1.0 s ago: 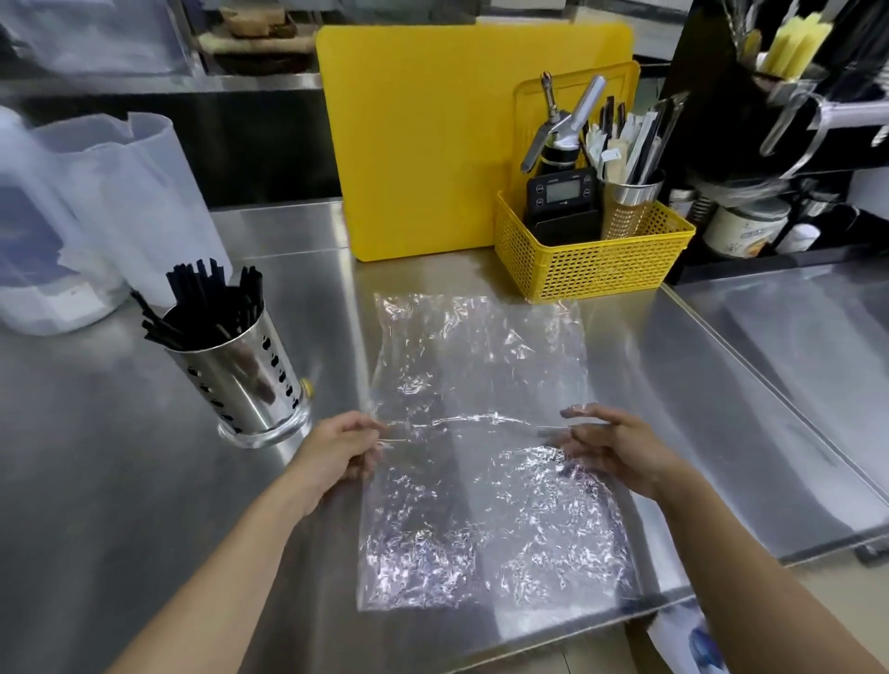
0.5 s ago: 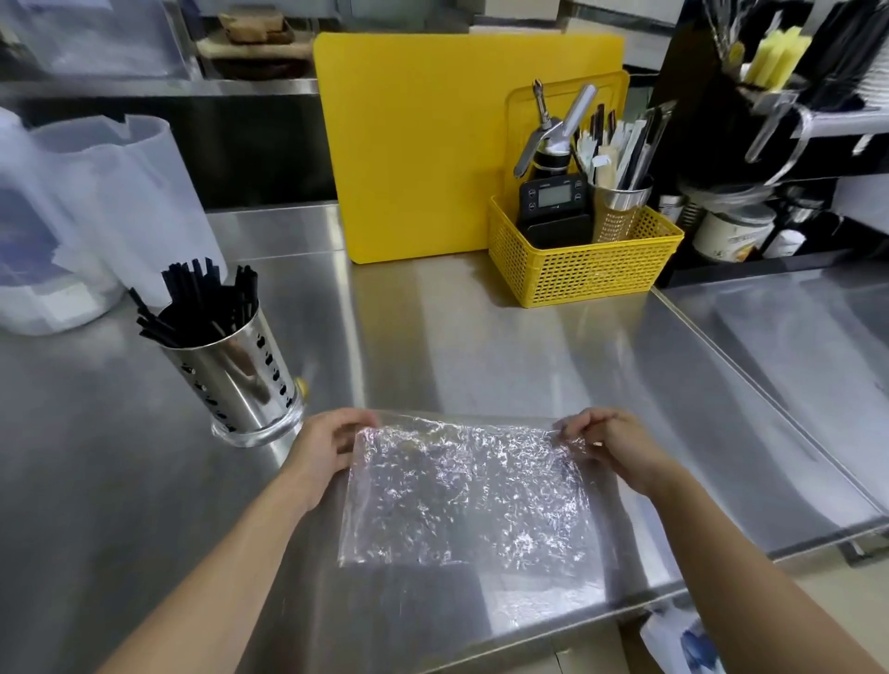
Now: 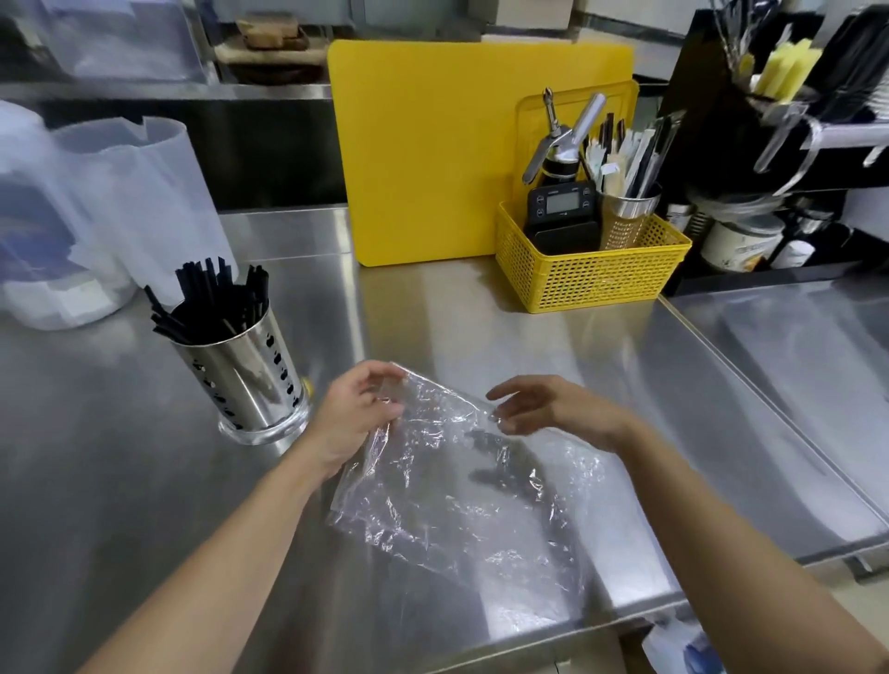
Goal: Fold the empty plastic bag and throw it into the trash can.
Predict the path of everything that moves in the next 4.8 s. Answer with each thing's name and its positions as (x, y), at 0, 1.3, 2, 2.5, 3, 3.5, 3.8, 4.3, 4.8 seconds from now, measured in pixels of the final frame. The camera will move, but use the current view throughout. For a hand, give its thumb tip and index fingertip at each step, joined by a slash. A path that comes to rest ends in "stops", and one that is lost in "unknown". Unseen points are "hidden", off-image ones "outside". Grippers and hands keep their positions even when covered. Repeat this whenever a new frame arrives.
clear plastic bag: (465, 479) (452, 461) (442, 434) (448, 441) (451, 443) (458, 445) (437, 444) (381, 498) (521, 496)
left hand: (405, 411)/(406, 376) (374, 416)/(393, 411) (394, 421)/(387, 410) (400, 434)/(403, 417) (377, 439)/(390, 440) (417, 439)/(409, 426) (390, 451)/(365, 397) (316, 500)/(299, 513) (454, 486)/(447, 505)
right hand: (501, 433)/(489, 405) (524, 417)/(516, 410) (487, 431)/(477, 417) (497, 435)/(477, 409) (509, 436)/(495, 421) (522, 426)/(499, 419) (499, 446)/(491, 412) (451, 500)/(458, 481) (596, 507)/(607, 485)

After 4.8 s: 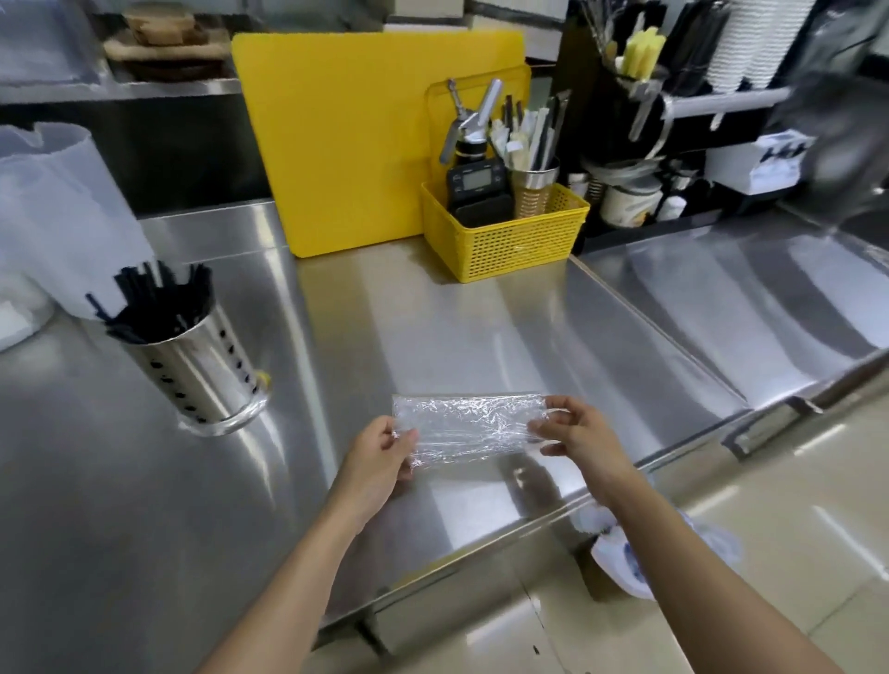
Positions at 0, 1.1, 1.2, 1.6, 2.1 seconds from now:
clear plastic bag: (468, 428) (763, 513) (747, 524) (667, 537) (636, 543)
left hand: (412, 431)/(408, 445) (727, 506)/(713, 489) (712, 526)/(713, 524) (660, 551)/(648, 548) (639, 552)/(644, 553)
right hand: (528, 426)/(535, 408) (816, 519)/(828, 502) (797, 531)/(812, 519) (691, 534)/(695, 531) (641, 559)/(648, 548)

